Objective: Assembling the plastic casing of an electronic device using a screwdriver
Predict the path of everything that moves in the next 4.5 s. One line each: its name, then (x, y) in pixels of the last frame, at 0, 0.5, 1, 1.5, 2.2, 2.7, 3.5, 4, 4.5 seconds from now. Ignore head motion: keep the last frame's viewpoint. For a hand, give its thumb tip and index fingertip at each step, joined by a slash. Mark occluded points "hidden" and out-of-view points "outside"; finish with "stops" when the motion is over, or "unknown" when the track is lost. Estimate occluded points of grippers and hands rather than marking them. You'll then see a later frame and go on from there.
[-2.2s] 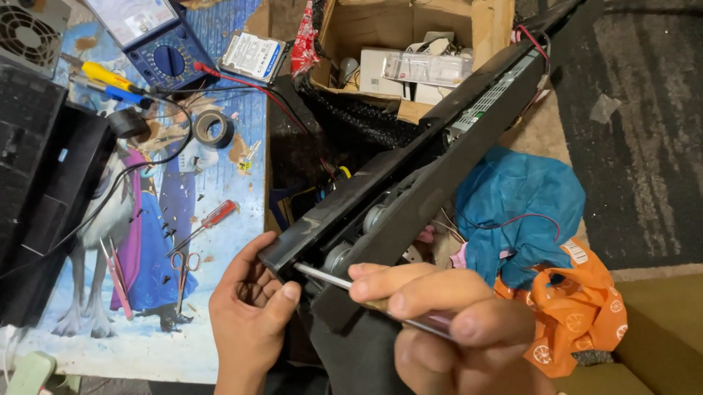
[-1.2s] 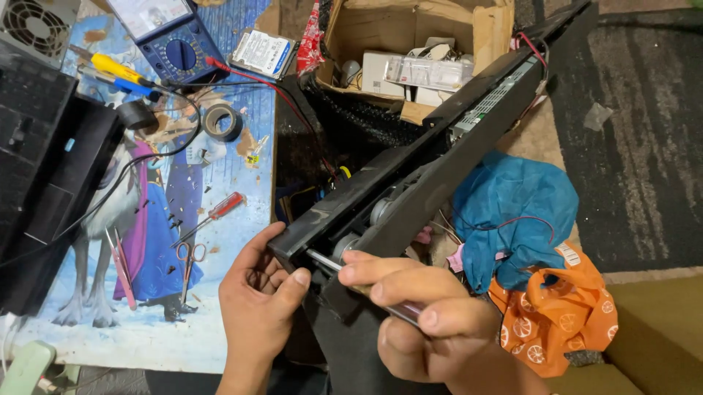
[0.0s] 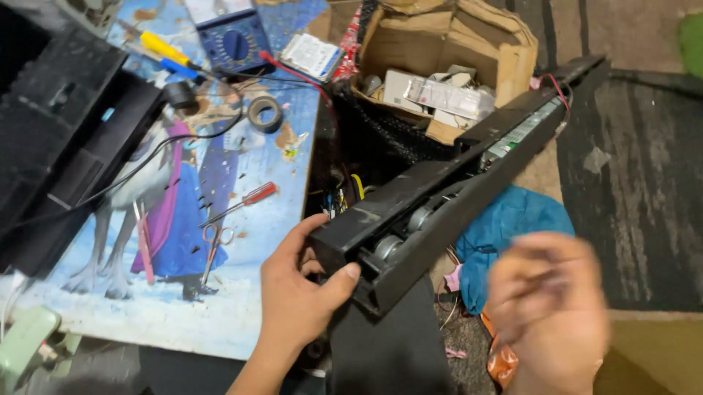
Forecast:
long black plastic device casing: (456, 187) (444, 197) (425, 199) (436, 194) (440, 191) (405, 212) (437, 205) (447, 199) (453, 197)
large screwdriver with dark red handle: (538, 287) (435, 289) (431, 279) (439, 280) (448, 278) (429, 298) (428, 323) stops
left hand: (351, 268)/(328, 219) (359, 278)/(334, 218) (339, 272)/(336, 217) (331, 227)/(343, 224) (311, 203)/(324, 210) (343, 326)/(355, 321) (352, 325)/(371, 302) (377, 300)/(378, 286) (387, 294)/(385, 280)
right hand: (518, 283)/(527, 244) (393, 302)/(399, 236) (389, 276)/(405, 244) (407, 273)/(419, 240) (415, 270)/(427, 237) (393, 305)/(417, 250) (388, 320)/(425, 281) (391, 323)/(428, 281) (392, 326)/(428, 282)

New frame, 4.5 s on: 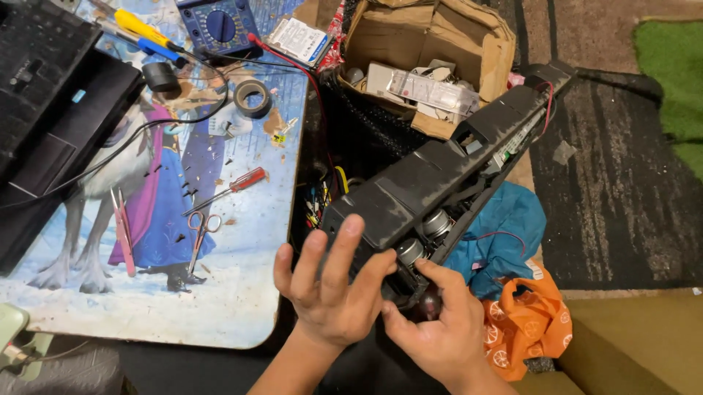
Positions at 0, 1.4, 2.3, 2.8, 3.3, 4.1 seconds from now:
long black plastic device casing: (450, 178) (455, 178) (453, 175) (450, 179) (449, 183) (424, 178)
large screwdriver with dark red handle: (428, 304) (426, 309) (426, 305) (426, 303) (431, 301) (442, 289)
right hand: (389, 307)/(423, 263) (385, 310)/(419, 272) (387, 307)/(418, 268) (385, 307)/(418, 267) (390, 304)/(424, 263) (395, 287)/(433, 255)

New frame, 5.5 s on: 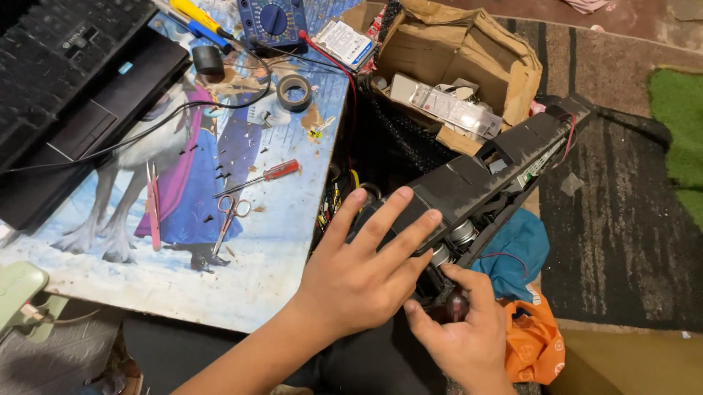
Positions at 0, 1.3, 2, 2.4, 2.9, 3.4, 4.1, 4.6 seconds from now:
left hand: (431, 260)/(424, 254) (427, 262)/(416, 269) (422, 273)/(422, 267) (430, 279)/(430, 258) (438, 271)/(426, 268) (435, 271)/(425, 265) stops

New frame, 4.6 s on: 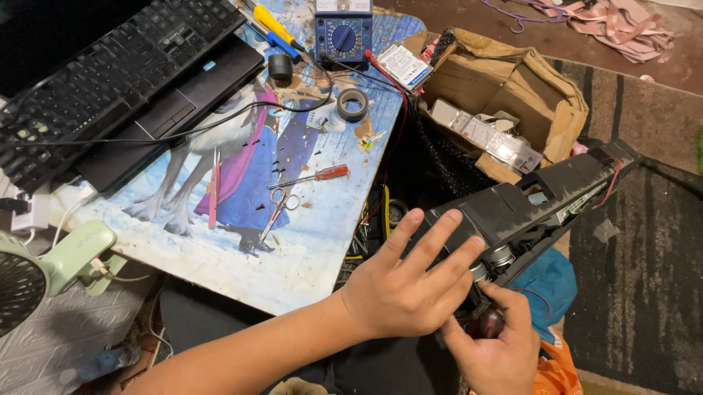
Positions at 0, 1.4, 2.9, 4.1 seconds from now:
left hand: (477, 282)/(460, 279) (480, 280)/(459, 279) (424, 281)/(425, 278) (243, 199)/(254, 190)

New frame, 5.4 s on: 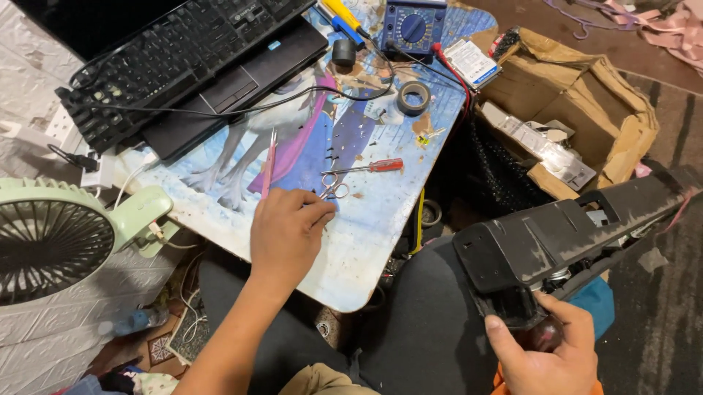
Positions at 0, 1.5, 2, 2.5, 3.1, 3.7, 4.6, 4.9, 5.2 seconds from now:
left hand: (328, 212)/(334, 208) (319, 200)/(326, 189) (317, 202)/(325, 195) (323, 205)/(329, 197) (352, 217)/(354, 218) (341, 205)/(338, 195) (344, 196)/(342, 181) (345, 190)/(350, 184) (334, 186)/(353, 183)

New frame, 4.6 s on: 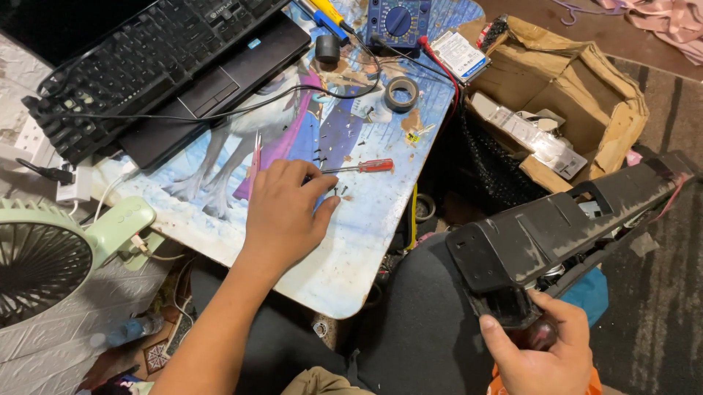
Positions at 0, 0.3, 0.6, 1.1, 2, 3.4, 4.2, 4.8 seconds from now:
left hand: (336, 199)/(333, 184) (337, 192)/(341, 187) (325, 189)/(344, 185) (340, 187)/(346, 184) (315, 180)/(343, 177) (347, 181)/(349, 181) (330, 173)/(339, 174) (332, 174)/(335, 175)

